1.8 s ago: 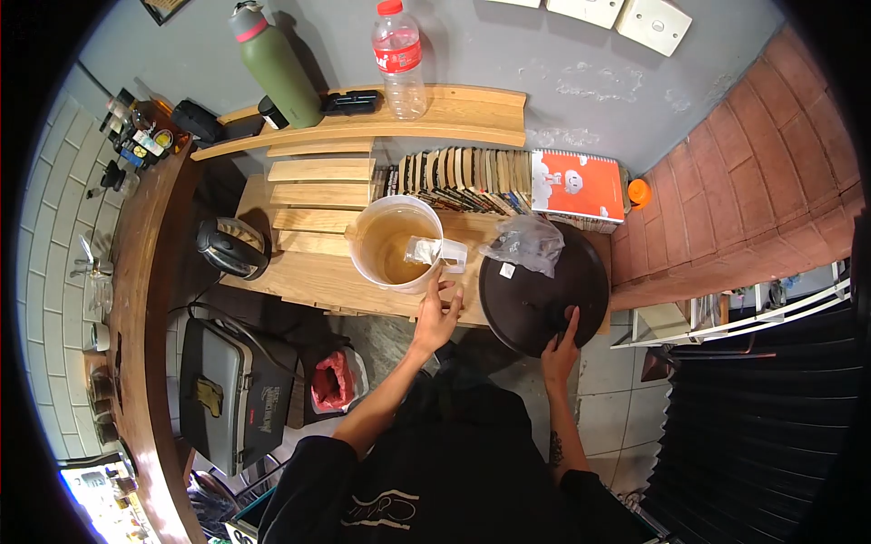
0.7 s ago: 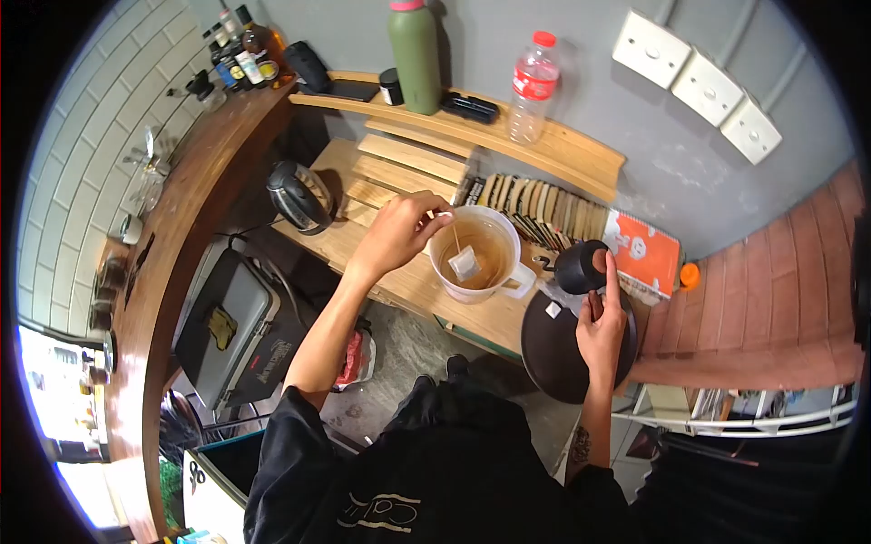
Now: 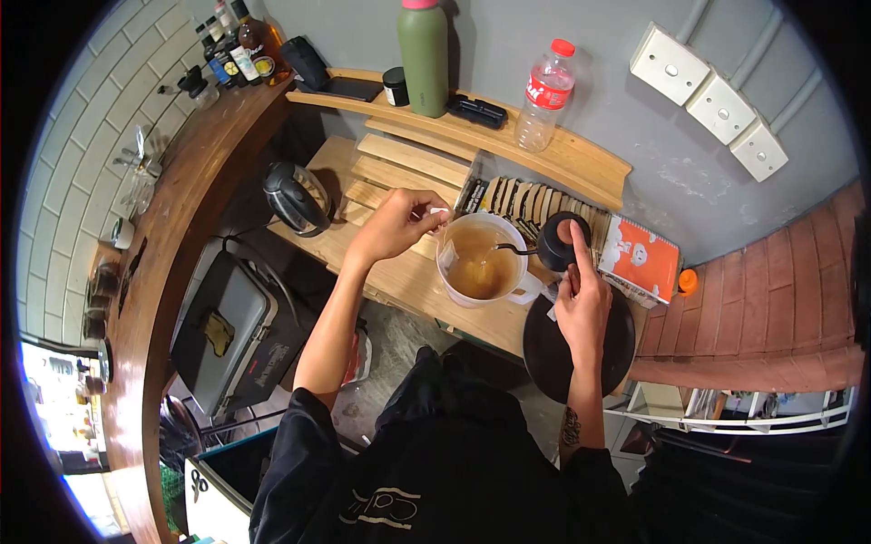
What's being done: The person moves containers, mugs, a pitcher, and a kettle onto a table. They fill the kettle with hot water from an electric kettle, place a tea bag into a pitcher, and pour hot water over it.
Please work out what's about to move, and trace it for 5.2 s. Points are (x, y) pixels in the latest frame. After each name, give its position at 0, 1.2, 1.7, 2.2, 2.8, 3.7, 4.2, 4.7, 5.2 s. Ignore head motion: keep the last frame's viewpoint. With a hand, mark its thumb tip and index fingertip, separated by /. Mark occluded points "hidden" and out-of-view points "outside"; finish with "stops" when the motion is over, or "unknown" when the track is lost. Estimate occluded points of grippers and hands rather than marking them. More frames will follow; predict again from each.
black gooseneck kettle: (561, 242) (556, 233) (560, 239) (564, 232) (564, 224) (561, 222) stops
white tea bag on a string: (448, 256) (455, 251) (459, 256) (460, 254) (464, 252) (469, 250) (471, 255) (476, 261) (477, 251)
left hand: (449, 216)/(446, 216) (463, 223)/(464, 221) (468, 223)/(465, 220) (469, 227)/(468, 221) (482, 223)/(478, 216) (477, 220)/(475, 214) (483, 228)/(479, 222) (478, 226)/(474, 224) (489, 225)/(487, 221)
right hand: (573, 281)/(581, 224) (559, 279)/(565, 219) (566, 285)/(570, 227) (569, 280)/(573, 223) (574, 271)/(572, 213) (572, 266)/(571, 208) (573, 264)/(570, 207) (574, 262)/(571, 207) (570, 264)/(563, 206)

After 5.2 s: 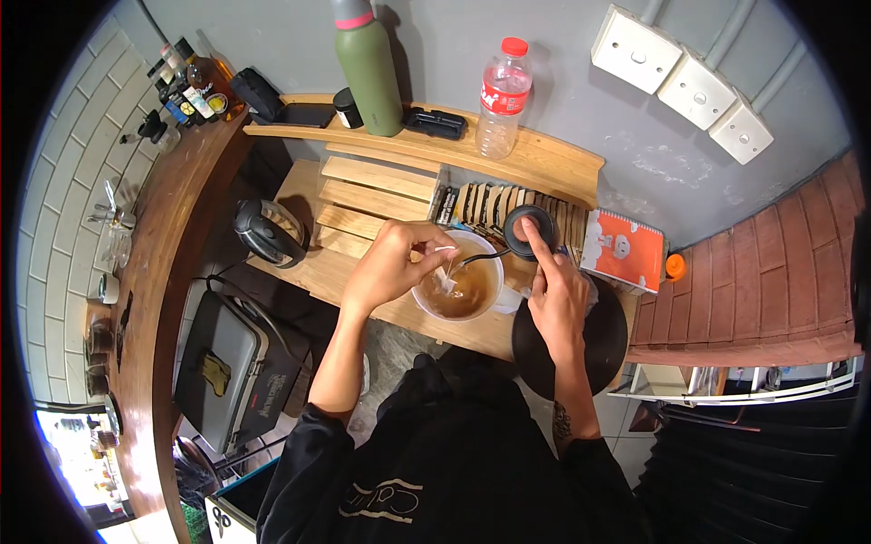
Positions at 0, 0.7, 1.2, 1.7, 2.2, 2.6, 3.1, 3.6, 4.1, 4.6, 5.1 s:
white tea bag on a string: (445, 282) (459, 285) (451, 277) (440, 288) (445, 285) (439, 294) (440, 301) (447, 293) (443, 294) (438, 290) (444, 287)

